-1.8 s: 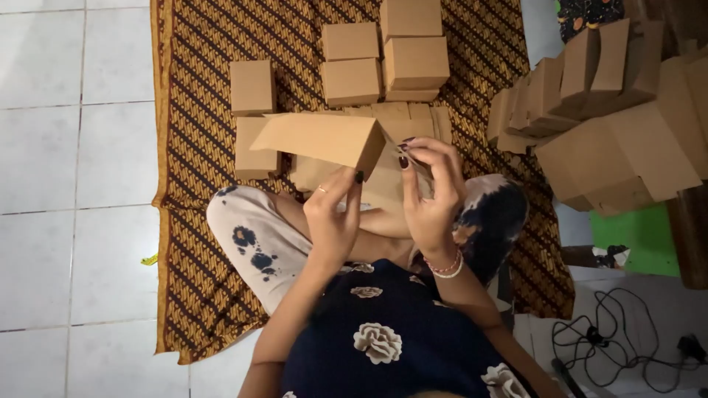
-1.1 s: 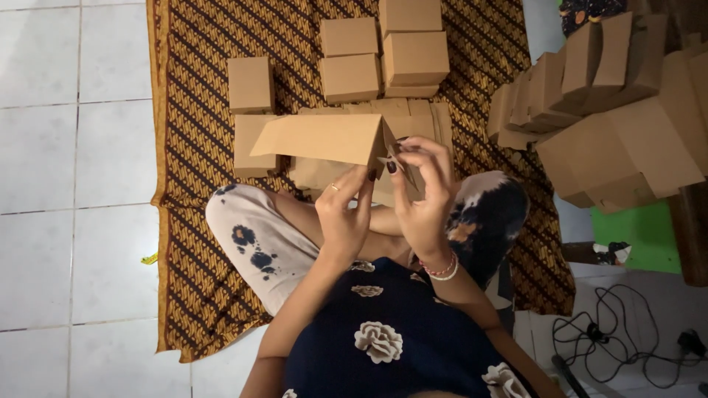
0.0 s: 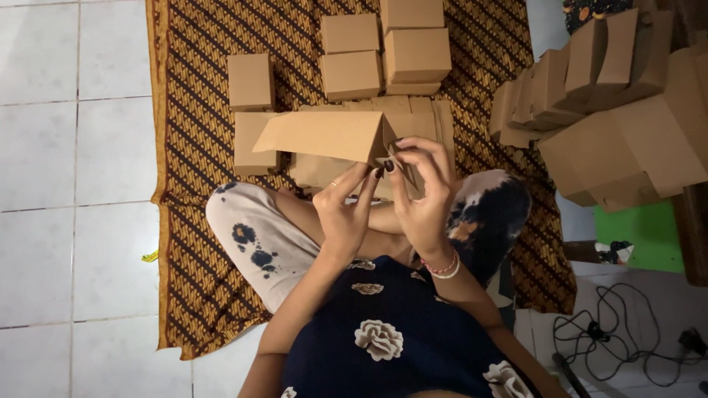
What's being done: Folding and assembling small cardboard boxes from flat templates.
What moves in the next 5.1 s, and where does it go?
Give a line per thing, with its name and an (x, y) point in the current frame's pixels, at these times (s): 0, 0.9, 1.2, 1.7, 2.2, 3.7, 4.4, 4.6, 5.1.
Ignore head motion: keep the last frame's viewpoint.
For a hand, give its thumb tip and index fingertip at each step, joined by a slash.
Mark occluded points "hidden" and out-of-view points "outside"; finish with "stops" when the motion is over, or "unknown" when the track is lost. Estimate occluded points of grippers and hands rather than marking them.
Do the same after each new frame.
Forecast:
brown cardboard box template: (348, 143) (348, 146) (346, 145) (346, 145) (349, 139) (347, 142) (365, 156) (382, 147) (398, 151)
left hand: (375, 173)/(372, 159) (377, 173)/(373, 160) (374, 175)/(371, 162) (377, 172)/(376, 163) (372, 172)/(364, 151) (377, 177)/(367, 153) (332, 166)/(355, 150) (309, 164)/(332, 159) (342, 193)/(345, 176)
right hand: (389, 159)/(390, 159) (392, 159)/(391, 163) (390, 161)/(390, 163) (391, 160)/(390, 161) (397, 155)/(397, 157) (386, 158)/(388, 162) (430, 138)/(432, 150) (459, 132)/(462, 141) (472, 141)/(480, 144)

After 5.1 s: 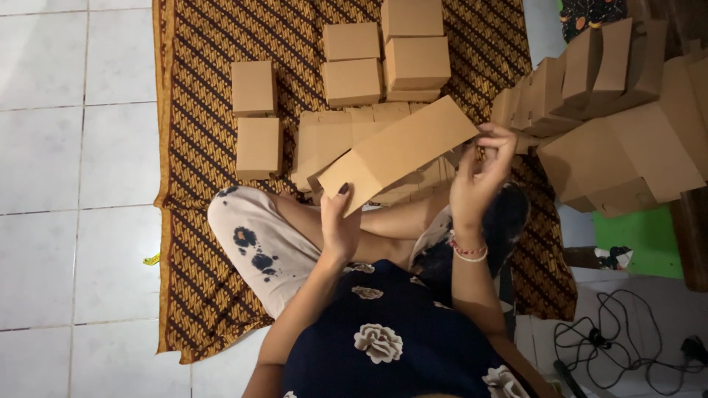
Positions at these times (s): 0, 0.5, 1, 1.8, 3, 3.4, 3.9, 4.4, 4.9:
brown cardboard box template: (398, 155) (380, 153) (370, 155) (366, 174) (352, 171) (350, 172) (346, 175) (341, 175) (339, 175)
left hand: (343, 196)/(347, 180) (396, 221)/(390, 193) (401, 220)/(386, 217) (404, 207)/(401, 202) (398, 177)/(396, 198) (402, 166)/(395, 186) (402, 171)/(401, 166) (393, 179)/(396, 172) (392, 182)/(399, 177)
right hand: (470, 145)/(478, 147) (492, 133)/(494, 125) (378, 206)/(379, 192) (407, 171)/(400, 177) (406, 164)/(412, 166) (407, 168)/(412, 170) (407, 168)/(410, 170) (420, 161)/(417, 160) (415, 163)/(415, 163)

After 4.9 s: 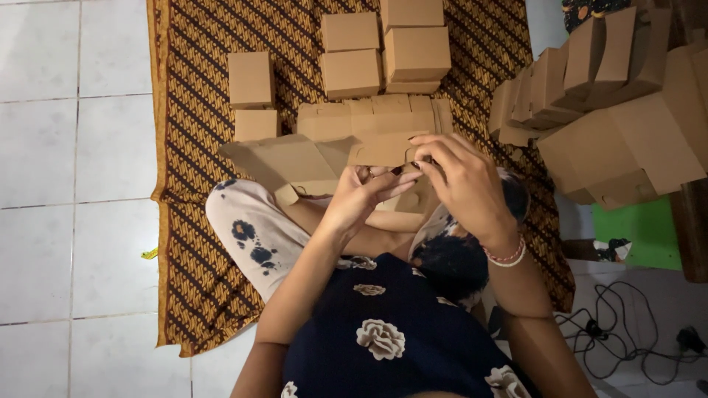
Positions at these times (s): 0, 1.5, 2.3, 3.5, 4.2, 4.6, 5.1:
brown cardboard box template: (338, 169) (355, 171) (386, 180) (385, 148) (375, 166) stops
left hand: (393, 176)/(399, 171) (411, 184)/(415, 186) (355, 146)/(394, 155) (387, 167)/(389, 164) (389, 171)/(398, 166) (399, 169)/(407, 162) (396, 180)/(398, 166)
right hand: (417, 157)/(417, 157) (401, 170)/(389, 159) (425, 154)/(418, 153) (420, 142)/(418, 142) (409, 144)/(406, 145) stops

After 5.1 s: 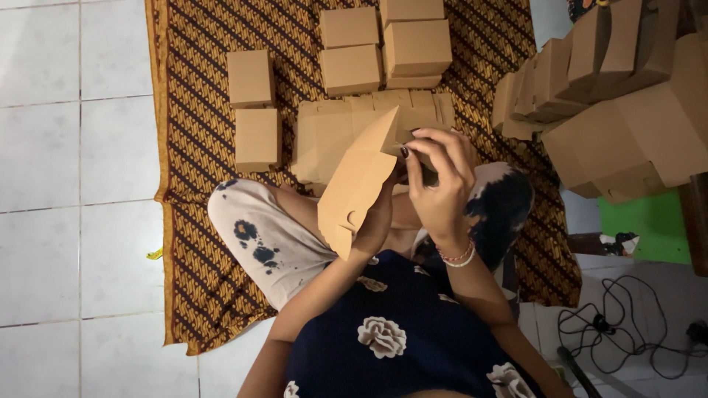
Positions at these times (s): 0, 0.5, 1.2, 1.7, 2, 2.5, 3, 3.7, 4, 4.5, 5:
brown cardboard box template: (374, 166) (370, 165) (367, 166) (367, 166) (367, 166) (361, 168) (361, 150) (360, 169) (372, 171) stops
left hand: (396, 180)/(398, 165) (393, 185)/(400, 165) (363, 177)/(378, 163) (386, 173)/(397, 163) (386, 172)/(397, 165) (376, 169)/(381, 160) (376, 149)/(360, 143) (384, 185)/(374, 167) (392, 176)/(393, 164) (357, 148)/(362, 186) (351, 158)/(350, 180)
right hand: (408, 146)/(407, 147) (405, 147)/(404, 146) (400, 148)/(397, 147) (398, 147)/(399, 152) (392, 146)/(396, 149) (386, 159)/(390, 160) (399, 163)/(389, 143) (372, 167)/(368, 166) (402, 151)/(399, 147) (390, 154)/(387, 154) (387, 156)/(382, 154)

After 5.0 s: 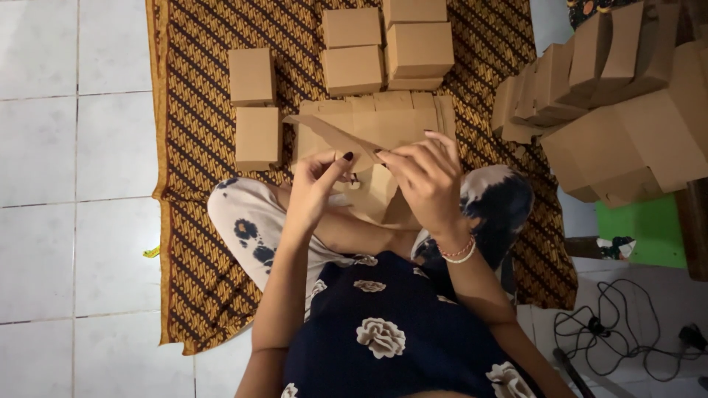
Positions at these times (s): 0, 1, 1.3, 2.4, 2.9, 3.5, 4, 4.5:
brown cardboard box template: (371, 174) (373, 164) (373, 165) (372, 163) (370, 162) (358, 160) (362, 160) (381, 165)
left hand: (353, 156)/(351, 178) (368, 171)/(369, 156) (381, 174)/(381, 157) (379, 167)/(376, 154) (381, 166)/(377, 152) (387, 172)/(377, 148) (401, 180)/(395, 152) (352, 154)/(364, 140)
right hand: (388, 155)/(383, 153) (403, 150)/(402, 150) (402, 150)/(405, 151) (397, 156)/(396, 151) (399, 156)/(399, 155) (395, 159)/(389, 156) (400, 154)/(405, 155) (430, 153)/(433, 154)

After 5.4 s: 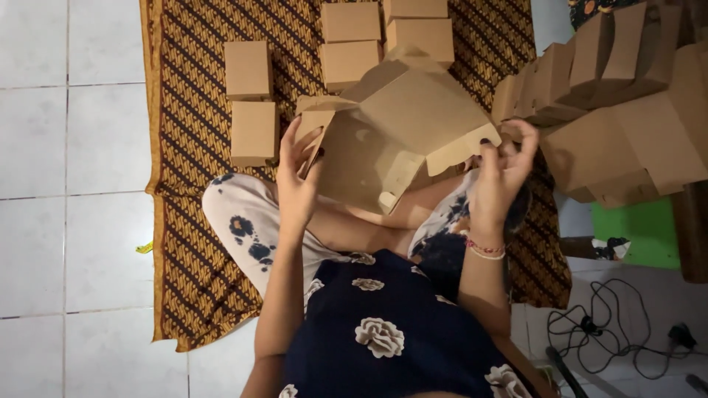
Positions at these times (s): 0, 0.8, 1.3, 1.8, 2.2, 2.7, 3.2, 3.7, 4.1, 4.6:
brown cardboard box template: (393, 133) (377, 164) (379, 172) (373, 182) (374, 182) (377, 180) (376, 180) (379, 183) (383, 172) (383, 173)
left hand: (323, 165)/(297, 117) (332, 170)/(332, 125) (341, 175)/(345, 139) (333, 165)/(329, 132) (335, 160)/(332, 128) (335, 156)/(333, 128) (344, 167)/(350, 131) (346, 176)/(354, 132) (393, 199)/(381, 187) (405, 177)/(392, 171)
right hand: (488, 139)/(512, 119) (401, 153)/(406, 117) (398, 145)/(388, 134) (409, 144)/(397, 141) (405, 149)/(394, 148) (404, 154)/(393, 151) (385, 161)/(387, 149) (383, 158)/(382, 154) (394, 140)/(397, 143) (394, 142)/(399, 142)

